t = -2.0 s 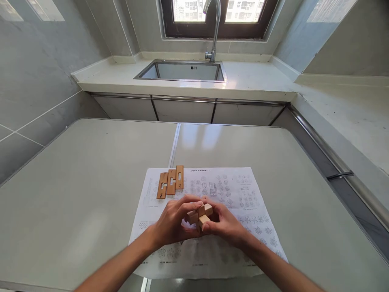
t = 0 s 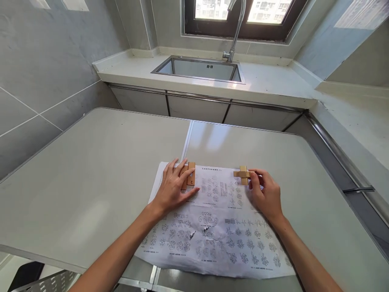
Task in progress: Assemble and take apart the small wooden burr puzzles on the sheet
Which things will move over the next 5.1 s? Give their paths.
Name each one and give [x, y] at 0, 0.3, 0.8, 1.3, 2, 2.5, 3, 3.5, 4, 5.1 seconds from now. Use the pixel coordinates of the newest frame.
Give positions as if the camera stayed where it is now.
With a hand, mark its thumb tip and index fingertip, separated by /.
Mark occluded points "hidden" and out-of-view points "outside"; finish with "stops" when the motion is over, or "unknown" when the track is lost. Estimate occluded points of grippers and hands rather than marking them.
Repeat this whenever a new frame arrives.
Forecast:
notched wooden puzzle slat: hidden hidden hidden hidden hidden hidden [190, 185] [191, 180] [197, 182] [203, 196]
notched wooden puzzle slat: [184, 178] hidden hidden hidden hidden [198, 202] [202, 193] stops
wooden slat with closed slot: [191, 174] [191, 174] [192, 176] [198, 180] [202, 186] [210, 199] [218, 191] [218, 190] [217, 190] [217, 199]
left hand: [197, 188]/[196, 170] [195, 186]/[195, 168] [196, 187]/[199, 172] [200, 194]/[204, 179] [202, 200]/[209, 186] [205, 208]/[213, 191] [194, 188]/[192, 176] [192, 182]/[187, 183] [195, 183]/[195, 186] [200, 190]/[196, 203]
right hand: [252, 174]/[248, 173] [258, 170]/[254, 172] [258, 170]/[255, 173] [254, 171]/[252, 172] [234, 188]/[233, 181] [210, 208]/[208, 184] [215, 202]/[216, 179] [215, 201]/[219, 178] [215, 203]/[220, 181] [216, 219]/[223, 191]

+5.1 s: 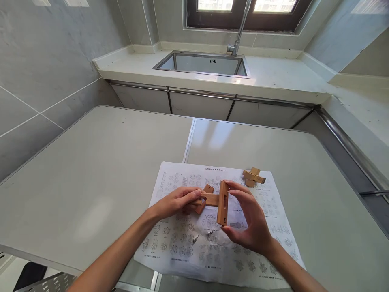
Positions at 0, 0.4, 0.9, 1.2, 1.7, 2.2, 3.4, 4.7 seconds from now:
notched wooden puzzle slat: [207, 200] [207, 201] [208, 200] [208, 200] [207, 199] [207, 198] [207, 203] [207, 208]
wooden slat with closed slot: [223, 204] [222, 207] [222, 203] [222, 203] [221, 202] [220, 202] [216, 209] [214, 213]
left hand: [204, 192]/[199, 205] [204, 193]/[197, 205] [203, 191]/[196, 204] [203, 190]/[197, 203] [203, 189]/[197, 202] [202, 188]/[198, 201] [202, 199]/[204, 203] [201, 203]/[200, 208]
right hand: [221, 224]/[229, 194] [219, 226]/[227, 195] [221, 221]/[227, 194] [221, 222]/[227, 195] [219, 222]/[227, 196] [218, 221]/[228, 198] [221, 217]/[215, 193] [221, 220]/[213, 195]

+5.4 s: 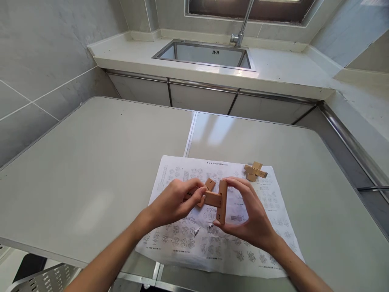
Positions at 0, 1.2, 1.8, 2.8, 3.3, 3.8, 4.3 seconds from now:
notched wooden puzzle slat: [210, 198] [212, 200] [224, 209] [215, 188] [201, 168] [201, 167] [205, 173]
notched wooden puzzle slat: [208, 188] [208, 188] [208, 188] [208, 188] [203, 199] [208, 209] [217, 201]
wooden slat with closed slot: [222, 202] [221, 205] [218, 210] [211, 189] [201, 171] [200, 170] [204, 175]
left hand: [205, 191]/[205, 199] [209, 191]/[208, 200] [215, 198]/[208, 204] [205, 178]/[204, 186] [196, 167]/[194, 182] [200, 172]/[198, 182] [202, 174]/[204, 183]
right hand: [215, 217]/[226, 181] [212, 222]/[224, 183] [210, 227]/[219, 187] [214, 211]/[224, 176] [210, 210]/[202, 192] [210, 211]/[213, 207] [219, 202]/[223, 212]

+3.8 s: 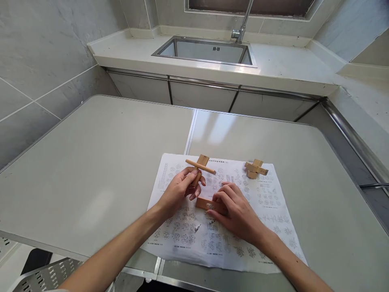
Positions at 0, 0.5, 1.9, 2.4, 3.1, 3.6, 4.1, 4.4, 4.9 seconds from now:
notched wooden puzzle slat: [201, 165] [206, 170] [213, 184] [213, 183] [214, 188] [214, 191] [214, 194] stops
notched wooden puzzle slat: [208, 205] [217, 197] [234, 195] [227, 203] [227, 197] [226, 198] [220, 192] [217, 191] [216, 189]
wooden slat with closed slot: [201, 167] [204, 172] [210, 185] [212, 186] [211, 187] [211, 188] [214, 188] [218, 191] [218, 189]
left hand: [200, 169]/[198, 179] [202, 171]/[204, 180] [216, 190]/[219, 193] [216, 189]/[220, 194] [218, 195]/[220, 200] [218, 196]/[222, 206] [218, 196]/[222, 206] [221, 200]/[225, 211] [221, 202]/[224, 214]
right hand: [210, 207]/[213, 204] [219, 198]/[223, 208] [235, 193]/[232, 188] [232, 199]/[227, 196] [234, 197]/[229, 194] [236, 195]/[225, 194] [231, 193]/[221, 189] [226, 191]/[221, 194] [228, 190]/[222, 193]

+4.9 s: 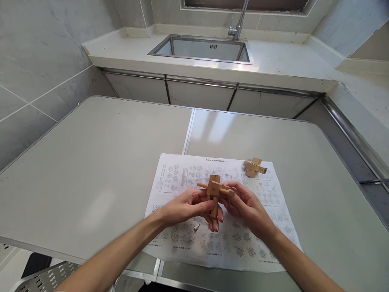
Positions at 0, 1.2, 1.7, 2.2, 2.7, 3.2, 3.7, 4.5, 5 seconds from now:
notched wooden puzzle slat: [214, 197] [221, 187] [222, 187] [224, 174] [239, 169] stops
notched wooden puzzle slat: [214, 190] [216, 184] [215, 184] [228, 174] [238, 171] stops
wooden slat with closed slot: [216, 190] [225, 190] [225, 190] [223, 175] [239, 170] stops
left hand: [219, 203]/[223, 215] [220, 201]/[219, 210] [216, 199]/[218, 214] [211, 184]/[211, 202] [216, 190]/[210, 201] [216, 192]/[209, 202] [216, 194]/[211, 200] [196, 176]/[191, 181] [150, 153]/[144, 165]
right hand: [227, 190]/[220, 193] [227, 189]/[223, 191] [225, 191]/[221, 200] [228, 185]/[225, 194] [239, 176]/[236, 176] [227, 187]/[225, 189] [220, 198]/[219, 198] [220, 203]/[218, 200] [224, 206]/[220, 200]

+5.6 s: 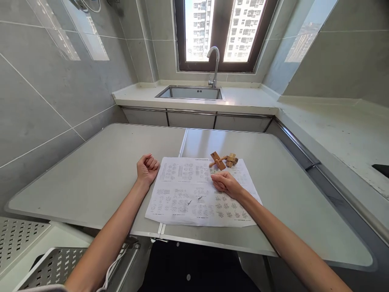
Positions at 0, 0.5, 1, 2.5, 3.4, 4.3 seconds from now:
left hand: [152, 155]/[143, 165] [157, 152]/[149, 160] [154, 150]/[155, 149] unknown
right hand: [210, 175]/[224, 186] [209, 179]/[223, 186] [204, 184]/[219, 187] [203, 185]/[217, 185] [199, 184]/[214, 186] [201, 174]/[214, 183]

